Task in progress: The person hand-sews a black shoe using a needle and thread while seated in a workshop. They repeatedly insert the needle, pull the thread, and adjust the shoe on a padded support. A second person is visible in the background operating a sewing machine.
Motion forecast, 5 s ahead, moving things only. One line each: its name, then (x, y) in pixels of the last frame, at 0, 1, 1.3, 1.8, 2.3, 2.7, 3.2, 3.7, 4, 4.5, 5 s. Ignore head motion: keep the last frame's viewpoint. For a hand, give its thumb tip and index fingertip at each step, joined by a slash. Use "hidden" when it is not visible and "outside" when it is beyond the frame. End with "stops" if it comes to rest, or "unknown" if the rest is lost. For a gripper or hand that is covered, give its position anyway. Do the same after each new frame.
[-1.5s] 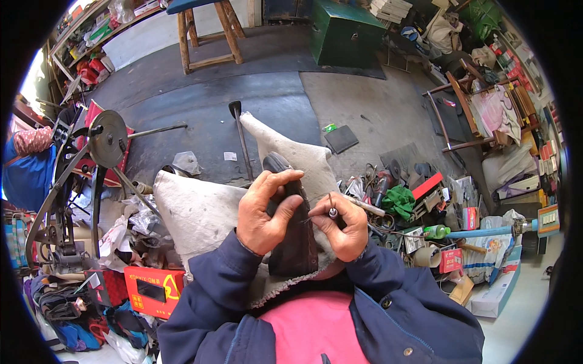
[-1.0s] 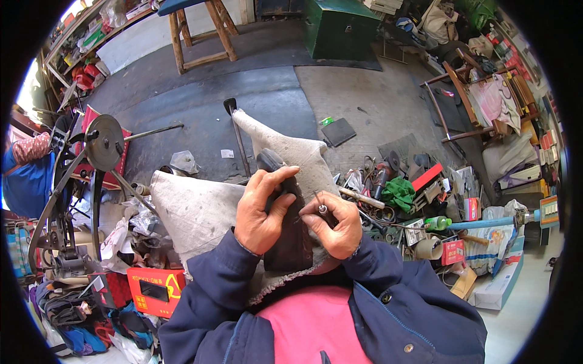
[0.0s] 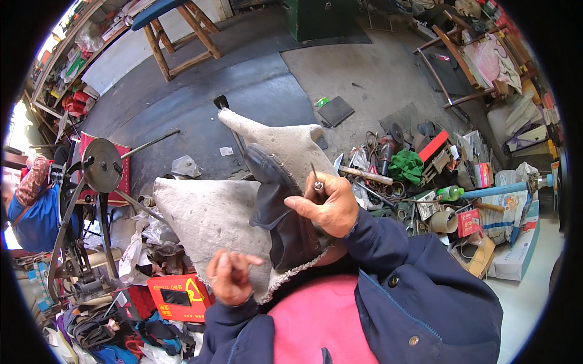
black leather shoe: (282, 209) (268, 228) (268, 227) (273, 222) (282, 218) (277, 221) stops
metal sewing awl: (318, 184) (286, 199) (290, 199) (302, 191) (320, 177) (312, 202) (304, 209) (311, 212) (310, 216) (307, 219) (305, 211)
left hand: (220, 257)/(233, 271) (231, 312)/(240, 327) (208, 316)/(223, 327) (256, 291)/(250, 268) (306, 245)/(291, 216) (285, 241)/(279, 212) (287, 240)/(282, 214) (286, 239)/(280, 212) (286, 240)/(280, 213) (286, 241)/(282, 218) (294, 249)/(294, 231)
right hand: (288, 204)/(310, 204) (270, 218)/(287, 216) (271, 216)/(289, 214) (279, 210)/(294, 208) (298, 191)/(303, 191) (320, 213)/(301, 192) (309, 217)/(291, 201) (318, 217)/(300, 200) (318, 224)/(299, 206) (321, 231)/(301, 213) (316, 213)/(300, 211)

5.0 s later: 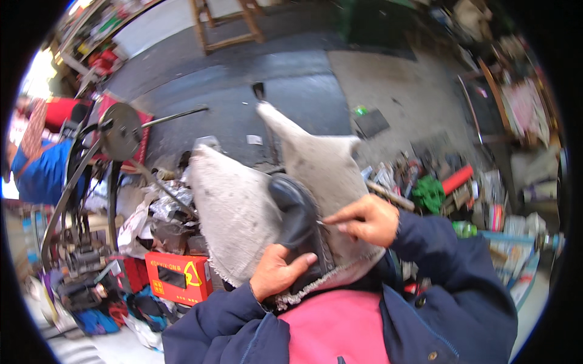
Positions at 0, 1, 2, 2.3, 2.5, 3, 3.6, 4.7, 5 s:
black leather shoe: (299, 226) (301, 207) (313, 205) (314, 200) (312, 202) (321, 187) (313, 180) (323, 196) (330, 199)
metal sewing awl: (333, 225) (345, 204) (354, 202) (352, 203) (350, 205) (360, 196) hidden hidden hidden
left hand: (312, 260)/(316, 241) (318, 253)/(314, 233) (275, 239)/(272, 236) (278, 252)/(283, 258) (304, 239)/(306, 225) (342, 214)/(334, 200) (324, 194)/(334, 202) (314, 186)/(336, 179) (319, 188)/(337, 180)
right hand: (344, 230)/(328, 224) (345, 208)/(340, 204) (353, 204)/(347, 198) (352, 206)/(345, 200) (352, 207)/(345, 203) (358, 199)/(356, 198) (351, 194)/(355, 190) (371, 189)/(353, 178) (389, 188)/(398, 188)

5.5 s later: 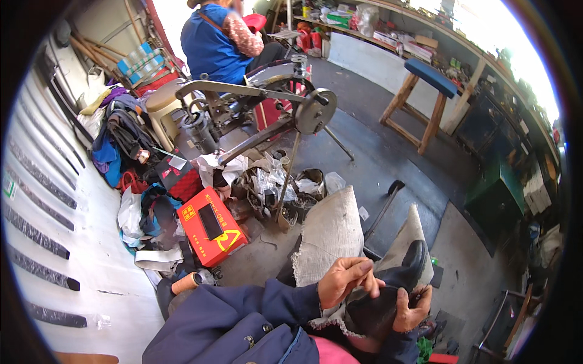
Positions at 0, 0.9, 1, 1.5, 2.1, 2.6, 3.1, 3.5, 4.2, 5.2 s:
black leather shoe: (390, 291) (396, 289) (396, 290) (398, 296) (404, 297) (403, 296) stops
metal sewing awl: hidden (404, 301) (401, 308) (409, 307) (410, 314) (412, 317) (412, 316) (411, 315) (411, 309) (408, 308)
thin sewing thread: hidden hidden hidden hidden (407, 305) (413, 303) (414, 303) (409, 298) (411, 295) (408, 290)
left hand: (366, 264)/(370, 281) (374, 288)/(401, 272) (391, 297)/(415, 284) (399, 300)/(418, 288) (403, 306)/(416, 285) (402, 301)/(413, 298) (403, 297)/(411, 297) (402, 291)/(408, 290) (403, 289)/(407, 287) (403, 281)/(406, 278)
right hand: (400, 290)/(413, 296) (393, 303)/(401, 296) (391, 309)/(393, 303) (408, 312)/(401, 316) (410, 322)/(411, 311) (410, 321)/(424, 305) (409, 320)/(421, 304) (408, 320)/(413, 309) (409, 312)/(410, 307) (405, 309)/(405, 303)

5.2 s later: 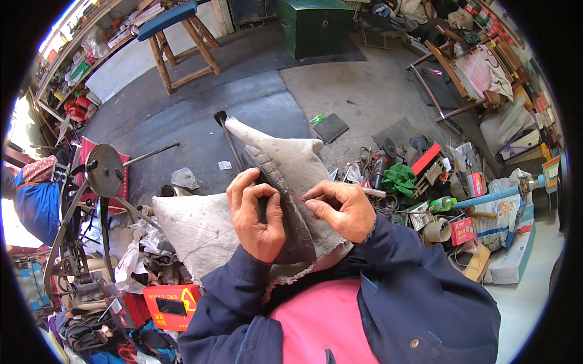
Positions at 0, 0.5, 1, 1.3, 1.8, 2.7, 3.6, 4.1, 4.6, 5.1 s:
metal sewing awl: (314, 201) (316, 207) (331, 205) (320, 216) (311, 198) (327, 249) (320, 189) (316, 197) (317, 194) (325, 193)
thin sewing thread: (290, 194) (291, 198) (295, 206) (286, 200) (286, 195) (289, 221) (293, 188) (289, 188) (293, 194) (293, 190)
left hand: (272, 197)/(271, 192) (273, 196)/(272, 193) (273, 196)/(270, 192) (275, 198)/(274, 192) (277, 198)/(278, 195) (280, 197)/(278, 192) (286, 193)/(284, 187) (283, 191)/(281, 184) (283, 189)/(283, 183) (280, 198)/(280, 186)
right hand: (311, 205)/(306, 200) (309, 212)/(304, 207) (309, 220)/(308, 220) (300, 222)/(293, 202) (295, 203)/(293, 185) (309, 243)/(300, 232) (301, 192)/(299, 181) (302, 196)/(294, 189) (304, 198)/(303, 196) (300, 203)/(314, 199)

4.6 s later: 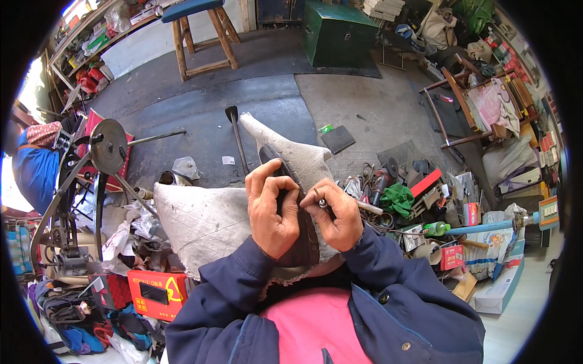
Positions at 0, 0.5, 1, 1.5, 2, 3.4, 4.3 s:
black leather shoe: (297, 211) (298, 209) (286, 209) (272, 216) (265, 216) (251, 233) (263, 232)
metal sewing awl: (322, 202) (330, 202) (324, 201) (296, 217) (289, 218) (271, 226) (342, 221)
thin sewing thread: (300, 198) (300, 195) (263, 221) (213, 243) (235, 265) (226, 274) hidden
left hand: (290, 192)/(291, 187) (285, 201)/(288, 189) (231, 247)/(248, 252) (218, 254)/(224, 271) (201, 304)/(219, 316) (191, 311)/(206, 323) (247, 240)/(240, 222)
right hand: (309, 204)/(309, 202) (305, 209)/(319, 207) (295, 211)/(315, 210) (275, 221)/(292, 218) (264, 229)/(280, 225) (252, 237)/(263, 230) (333, 223)/(337, 219)

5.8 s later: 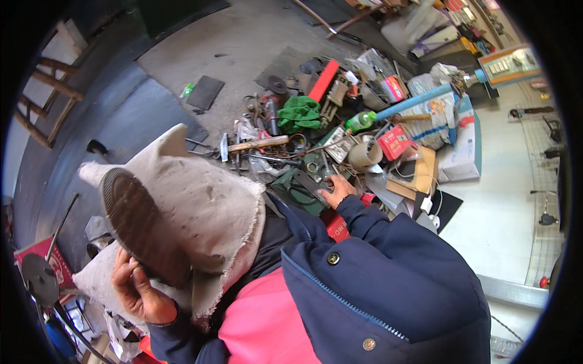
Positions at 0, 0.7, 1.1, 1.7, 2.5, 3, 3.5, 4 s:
black leather shoe: (146, 227) (140, 233) (139, 236) (144, 239) (141, 236) (153, 202) (194, 189) (156, 223)
flat steel knife blade: (312, 187) (305, 151) (152, 176) (114, 186) (131, 176) (212, 163) (230, 162) (189, 195)
left hand: (137, 268)/(136, 263) (132, 241)/(132, 237) (134, 242)/(135, 239) (135, 242)/(135, 240) (128, 242)/(130, 242) (181, 258)/(177, 251) (170, 258)/(137, 240) (162, 234)/(134, 210)
right hand: (321, 191)/(328, 180) (305, 160)/(302, 158) (146, 189)/(135, 157) (111, 205)/(101, 172) (130, 200)/(114, 175) (205, 167)/(196, 165) (213, 169)/(213, 163) (179, 223)/(170, 201)

